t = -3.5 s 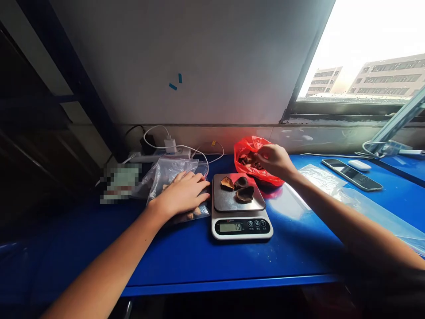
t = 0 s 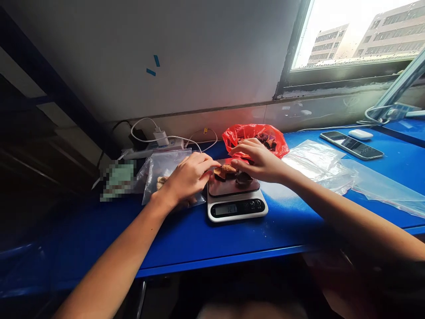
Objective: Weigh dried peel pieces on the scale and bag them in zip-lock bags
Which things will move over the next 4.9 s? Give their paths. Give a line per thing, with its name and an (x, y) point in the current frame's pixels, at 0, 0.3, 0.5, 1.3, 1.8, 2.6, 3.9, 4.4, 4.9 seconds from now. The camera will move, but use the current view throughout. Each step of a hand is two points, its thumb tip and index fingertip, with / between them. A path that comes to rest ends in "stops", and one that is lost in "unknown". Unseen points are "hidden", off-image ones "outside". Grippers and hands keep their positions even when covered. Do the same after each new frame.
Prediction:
small clear zip-lock bag: hidden hidden hidden hidden hidden (316, 161) (351, 127) (242, 142) (177, 229)
small orange peel fragment: (218, 171) (220, 173) (219, 173) (204, 160) hidden hidden hidden hidden hidden
left hand: (208, 171)/(218, 167) (214, 172)/(217, 175) (209, 172)/(214, 175) (198, 163)/(200, 163) (216, 173)/(217, 170) (205, 171)/(209, 166) (201, 166)/(208, 163) unknown
right hand: (231, 164)/(230, 160) (232, 166)/(231, 163) (233, 165)/(231, 164) (234, 165)/(231, 161) (233, 171)/(233, 175) (307, 136)/(306, 136) (354, 128)/(354, 109) (287, 184)/(279, 115) (203, 256)/(199, 206)

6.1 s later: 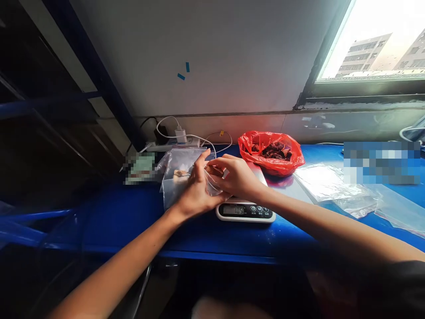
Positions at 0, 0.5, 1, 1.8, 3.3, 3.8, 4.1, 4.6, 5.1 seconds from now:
bunch of dried peel pieces: (218, 175) (213, 173) (217, 186) (225, 212) (228, 225) (220, 213) (185, 169) (183, 170) (180, 171)
small clear zip-lock bag: (186, 188) (189, 187) (188, 185) (229, 192) (234, 204) (226, 187) (181, 150) (194, 158) (189, 159)
right hand: (212, 175)/(210, 172) (211, 155)/(214, 166) (211, 139)/(208, 151) (252, 162)/(243, 156) (243, 166)/(242, 170) (275, 169)/(274, 175) (305, 167)/(304, 171) (279, 187)/(276, 185) (277, 195)/(270, 189)

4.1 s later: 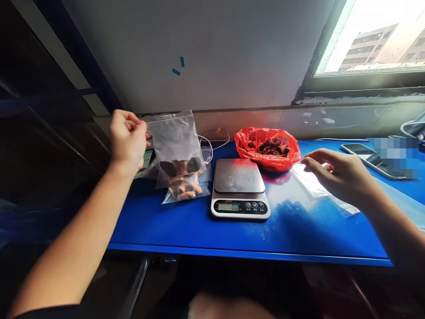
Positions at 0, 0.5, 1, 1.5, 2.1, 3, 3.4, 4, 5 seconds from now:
bunch of dried peel pieces: (181, 167) (178, 168) (175, 169) (171, 170) (175, 164) (195, 160) stops
small clear zip-lock bag: (176, 148) (189, 157) (184, 157) (178, 164) (182, 158) (195, 150) stops
clear zip-lock bag: hidden hidden hidden hidden hidden (329, 174) (361, 148) outside hidden
left hand: (148, 125)/(143, 122) (191, 185)/(200, 166) (153, 183)/(190, 164) (150, 177)/(185, 166) (159, 156)/(174, 151) (187, 186)/(191, 166) (192, 195)/(195, 177) (154, 152)/(166, 140) (179, 156)/(188, 151)
right hand: (300, 164)/(300, 168) (274, 185)/(271, 182) (272, 192)/(266, 186) (272, 193)/(266, 189) (272, 196)/(267, 192) (340, 195)/(339, 181) (366, 164)/(359, 165) outside/(420, 149) (325, 185)/(330, 180)

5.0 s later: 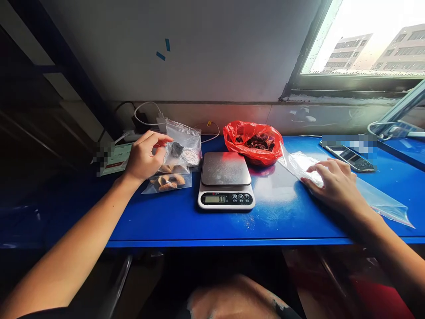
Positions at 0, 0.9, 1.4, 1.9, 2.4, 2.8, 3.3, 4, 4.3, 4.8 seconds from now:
clear zip-lock bag with red strip: (352, 193) (361, 116) (252, 119) (189, 115) (190, 154) (209, 160) (200, 158) (199, 168) (204, 173) (203, 176)
left hand: (164, 148)/(174, 143) (167, 144)/(177, 142) (224, 150)/(223, 151) (210, 158)/(209, 161) (218, 168)/(216, 172) (225, 172)/(222, 178) (224, 168)/(220, 176) (219, 199)/(239, 164) (222, 195)/(245, 164) (218, 197)/(245, 168)
right hand: (304, 178)/(308, 173) (348, 144)/(341, 143) (241, 149)/(241, 155) (221, 171)/(217, 157) (231, 169)/(215, 162) (245, 151)/(237, 150) (227, 159)/(224, 159) (218, 191)/(213, 155) (216, 185)/(215, 161) (217, 188)/(217, 164)

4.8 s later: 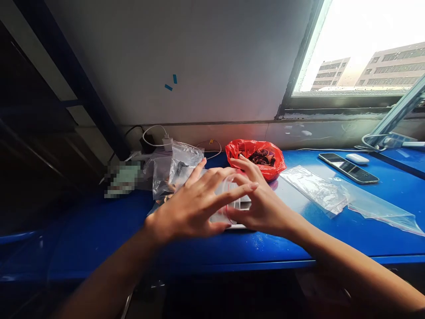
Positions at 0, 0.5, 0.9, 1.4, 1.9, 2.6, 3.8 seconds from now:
clear zip-lock bag with red strip: (211, 195) (170, 178) (171, 182) (171, 179) (172, 180) (173, 182) (172, 183)
dark curled dried peel: hidden hidden hidden hidden (259, 141) (237, 183) (233, 184)
left hand: (226, 215)/(251, 186) (199, 189)/(204, 160) (201, 194)/(207, 167) (201, 196)/(206, 169) (202, 196)/(206, 170) (204, 197)/(207, 171) (201, 194)/(204, 170)
right hand: (225, 207)/(224, 182) (259, 156)/(257, 154) (257, 150)/(256, 152) (241, 162)/(236, 161) (253, 142)/(251, 147) (249, 196)/(223, 177) (264, 163)/(258, 158)

